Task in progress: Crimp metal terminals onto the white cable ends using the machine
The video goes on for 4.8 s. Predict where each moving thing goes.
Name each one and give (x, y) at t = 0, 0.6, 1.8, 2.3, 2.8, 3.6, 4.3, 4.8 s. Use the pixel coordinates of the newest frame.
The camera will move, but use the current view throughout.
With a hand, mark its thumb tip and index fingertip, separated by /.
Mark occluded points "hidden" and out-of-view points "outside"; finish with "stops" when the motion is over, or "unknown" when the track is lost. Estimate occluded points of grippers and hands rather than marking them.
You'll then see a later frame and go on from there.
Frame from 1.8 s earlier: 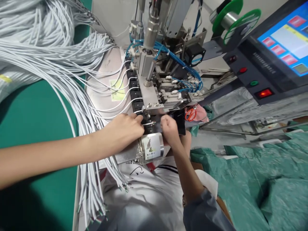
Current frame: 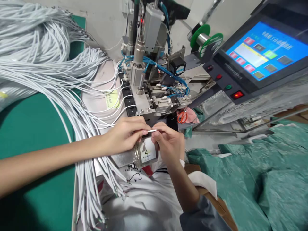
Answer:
white cable: (150, 131) (149, 129) (146, 127) (147, 126) (147, 126) (142, 127) (135, 122) (125, 119)
left hand: (147, 130)/(151, 134) (145, 129)/(146, 134) (136, 130)/(140, 131) (133, 131)/(143, 129) (134, 130)/(143, 129) (130, 134)/(129, 136) (127, 128)/(127, 129) (141, 132)/(136, 136)
right hand: (154, 130)/(152, 131) (153, 130)/(149, 133) (153, 124)/(150, 127) (150, 125)/(150, 129) (150, 124)/(150, 129) (153, 124)/(148, 124) (148, 149)/(143, 146) (136, 158)/(131, 156)

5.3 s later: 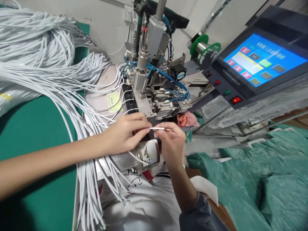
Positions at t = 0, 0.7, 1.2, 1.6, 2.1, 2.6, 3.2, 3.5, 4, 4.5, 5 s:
white cable: (154, 128) (153, 133) (151, 131) (151, 132) (150, 132) (147, 131) (148, 130) (148, 130) (148, 130) (145, 132) (135, 119)
left hand: (149, 129)/(153, 132) (146, 134)/(150, 140) (143, 131)/(148, 133) (149, 134)/(151, 137) (148, 134)/(147, 136) (134, 135)/(141, 132) (136, 134)/(143, 129) (137, 133)/(144, 130) (137, 133)/(144, 130) (133, 136)/(135, 135) (124, 126)/(126, 126)
right hand: (157, 128)/(159, 126) (154, 132)/(152, 137) (153, 130)/(154, 141) (154, 130)/(150, 137) (154, 128)/(155, 141) (153, 128)/(152, 131) (150, 127)/(151, 132) (151, 126)/(151, 133) (152, 124)/(152, 134) (150, 127)/(151, 133) (149, 155)/(148, 158)

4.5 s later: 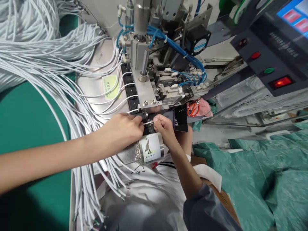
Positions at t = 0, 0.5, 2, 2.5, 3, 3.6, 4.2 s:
white cable: (147, 123) (136, 108) hidden hidden hidden hidden hidden
white cable: hidden hidden (157, 129) (153, 130) (152, 128) (151, 123) (152, 122)
left hand: (133, 128)/(137, 126) (122, 116)/(125, 117) (151, 131)/(160, 134) (151, 130)/(147, 138) (146, 129)/(147, 134) (141, 125)/(146, 125) (136, 125)/(150, 121)
right hand: (153, 118)/(156, 125) (151, 153)/(150, 156) (162, 128)/(157, 127) (157, 128)/(155, 137) (157, 126)/(158, 140) (156, 119)/(158, 127) (156, 118)/(157, 126)

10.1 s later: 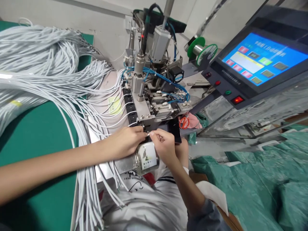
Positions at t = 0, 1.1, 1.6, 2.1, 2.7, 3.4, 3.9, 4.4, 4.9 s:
white cable: (148, 133) (144, 134) (143, 134) (143, 134) (134, 123) (126, 126) hidden hidden hidden
white cable: hidden hidden hidden hidden (120, 164) (136, 148) (147, 136) stops
left hand: (143, 138)/(144, 141) (130, 138)/(134, 139) (130, 140)/(130, 142) (131, 140)/(130, 143) (123, 127)/(125, 129) (149, 177)/(147, 172) (146, 133)/(150, 130) (145, 134)/(152, 136) (145, 135)/(146, 140)
right hand: (152, 132)/(151, 140) (149, 128)/(151, 135) (153, 129)/(147, 129) (151, 135)/(144, 132) (126, 178)/(126, 177) (148, 139)/(150, 151) (148, 138)/(147, 132) (151, 134)/(147, 132) (151, 134)/(149, 139)

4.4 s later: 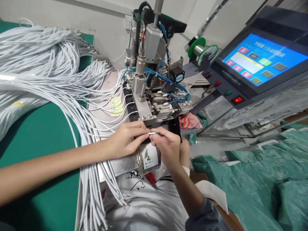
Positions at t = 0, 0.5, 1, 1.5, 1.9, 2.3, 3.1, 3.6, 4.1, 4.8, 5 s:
white cable: (151, 133) (150, 135) (149, 135) (148, 133) (149, 133) (149, 133) (148, 132) (141, 129) hidden hidden hidden
white cable: hidden hidden hidden hidden hidden hidden hidden hidden (116, 173) (154, 137) (153, 136)
left hand: (147, 134)/(154, 136) (146, 136)/(148, 141) (143, 136)/(145, 137) (136, 137)/(143, 135) (138, 137)/(148, 134) (137, 138)/(146, 135) (138, 137)/(146, 135) (129, 133)/(131, 133) (137, 137)/(133, 142) (148, 136)/(153, 137) (147, 135)/(152, 138)
right hand: (152, 134)/(149, 132) (152, 134)/(151, 139) (153, 133)/(154, 144) (153, 131)/(151, 133) (152, 131)/(152, 134) (151, 132)/(151, 135) (150, 128)/(153, 135) (164, 132)/(163, 141) (121, 179)/(114, 175) (152, 136)/(152, 137) (156, 139)/(150, 138)

